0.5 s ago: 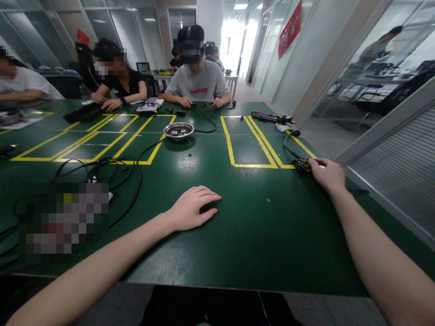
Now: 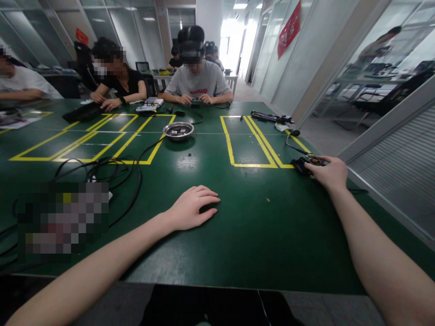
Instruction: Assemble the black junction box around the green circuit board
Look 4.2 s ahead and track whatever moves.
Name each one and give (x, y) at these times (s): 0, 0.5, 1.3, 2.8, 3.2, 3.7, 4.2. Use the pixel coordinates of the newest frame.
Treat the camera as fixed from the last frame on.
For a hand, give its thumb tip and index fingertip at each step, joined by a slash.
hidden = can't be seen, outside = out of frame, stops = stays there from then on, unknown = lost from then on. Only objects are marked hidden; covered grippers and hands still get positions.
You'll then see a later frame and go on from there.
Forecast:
green circuit board with black power cable: (302, 164) (301, 164) (225, 220) (221, 207) (221, 203) (221, 199) (221, 198)
black junction box base: (297, 169) (292, 169) (227, 217) stops
left hand: (216, 210)/(222, 205) (216, 210)/(222, 206) (225, 242)/(218, 215) (209, 206)/(208, 208) (212, 204)/(212, 200) (211, 199)/(211, 196) (211, 198)/(211, 196)

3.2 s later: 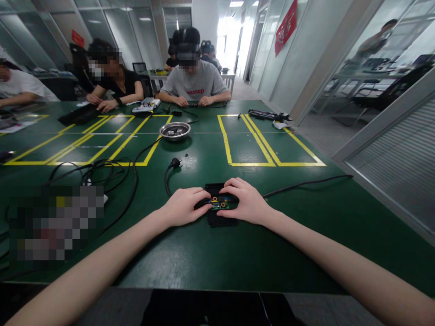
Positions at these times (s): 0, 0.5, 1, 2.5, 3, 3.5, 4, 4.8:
black junction box base: (222, 221) (222, 221) (222, 221) (222, 221) (222, 221) (222, 221) (222, 221) (222, 210)
left hand: (209, 205)/(209, 201) (208, 200)/(209, 197) (208, 199)/(209, 197) (210, 215)/(208, 204) (205, 199)/(207, 202) (204, 196)/(205, 199) (205, 195)/(205, 197) (215, 216)/(212, 197)
right hand: (217, 214)/(218, 196) (216, 210)/(218, 195) (229, 200)/(229, 195) (235, 209)/(239, 211) (231, 199)/(235, 206) (229, 197)/(233, 205) (228, 194)/(233, 202) (230, 195)/(226, 183)

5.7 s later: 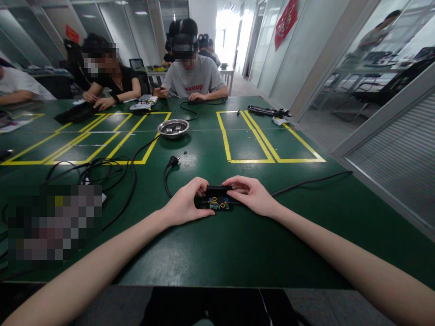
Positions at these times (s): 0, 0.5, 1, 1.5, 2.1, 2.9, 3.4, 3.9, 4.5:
black junction box base: (220, 208) (220, 208) (220, 208) (218, 208) (220, 206) (219, 210) (216, 204) (219, 203) (214, 201)
black junction box cover: (219, 190) (220, 193) (220, 200) (218, 201) (220, 200) (219, 204) (216, 198) (219, 197) (213, 196)
left hand: (213, 213)/(205, 195) (212, 212)/(203, 197) (213, 213)/(207, 201) (216, 212)/(214, 198) (218, 209)/(211, 204) (225, 217)/(217, 200) (220, 207)/(209, 202) (218, 206)/(212, 199) (217, 205)/(216, 193)
right hand: (227, 193)/(221, 188) (229, 199)/(222, 192) (231, 212)/(223, 202) (228, 206)/(215, 197) (224, 208)/(216, 200) (224, 212)/(220, 202) (225, 208)/(214, 194) (222, 207)/(218, 195) (224, 207)/(213, 196)

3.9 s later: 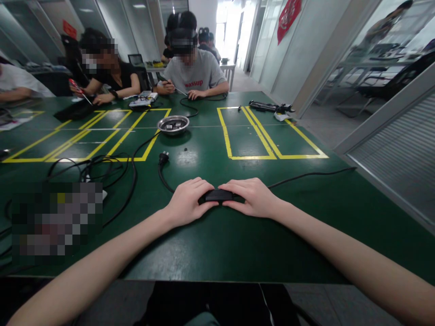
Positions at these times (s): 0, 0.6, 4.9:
black junction box base: (220, 199) (215, 198) (264, 163)
right hand: (223, 204)/(218, 192) (225, 203)/(213, 193) (267, 163)/(270, 161)

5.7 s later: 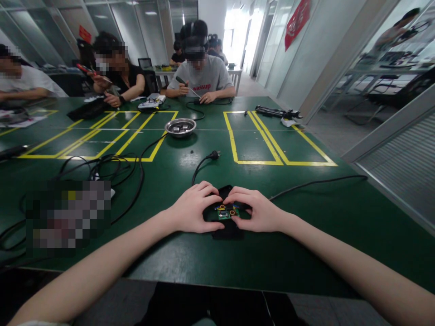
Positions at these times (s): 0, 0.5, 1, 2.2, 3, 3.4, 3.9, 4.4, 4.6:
green circuit board with black power cable: (226, 212) (226, 204) (226, 205) (223, 199) stops
black junction box base: (228, 233) (228, 233) (228, 233) (228, 233) (228, 233) (221, 215) (221, 212) (224, 213) (224, 213)
left hand: (223, 228)/(222, 206) (219, 212)/(220, 203) (215, 202)/(213, 201) (214, 200)/(214, 195) (213, 201)/(214, 194) (213, 200)/(214, 194) stops
right hand: (234, 217)/(224, 208) (233, 210)/(226, 201) (230, 212)/(222, 198) (231, 208)/(222, 190) (230, 208)/(223, 191) (230, 208)/(225, 192) (231, 208)/(225, 190) (236, 199)/(231, 187) (246, 197)/(244, 197)

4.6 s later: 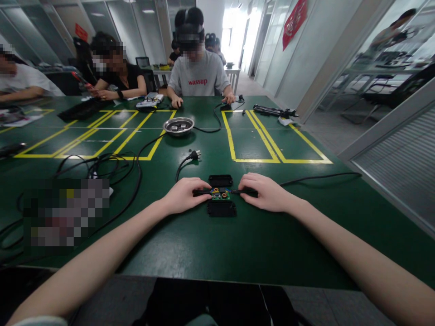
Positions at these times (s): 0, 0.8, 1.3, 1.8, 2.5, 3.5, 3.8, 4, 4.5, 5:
green circuit board with black power cable: (221, 194) (222, 206) (223, 200) stops
left hand: (209, 195)/(210, 192) (202, 206)/(199, 208) (203, 201)/(204, 203) (204, 200)/(206, 202) (205, 202)/(202, 206) (215, 209)/(217, 183) (215, 207)/(214, 188) (215, 207)/(216, 188) (214, 207)/(220, 181) (215, 207)/(221, 180)
right hand: (243, 194)/(241, 195) (246, 203)/(244, 204) (237, 197)/(240, 203) (235, 197)/(239, 205) (236, 193)/(243, 201) (234, 187)/(233, 186) (233, 185)/(230, 177) (231, 186)/(228, 184) stops

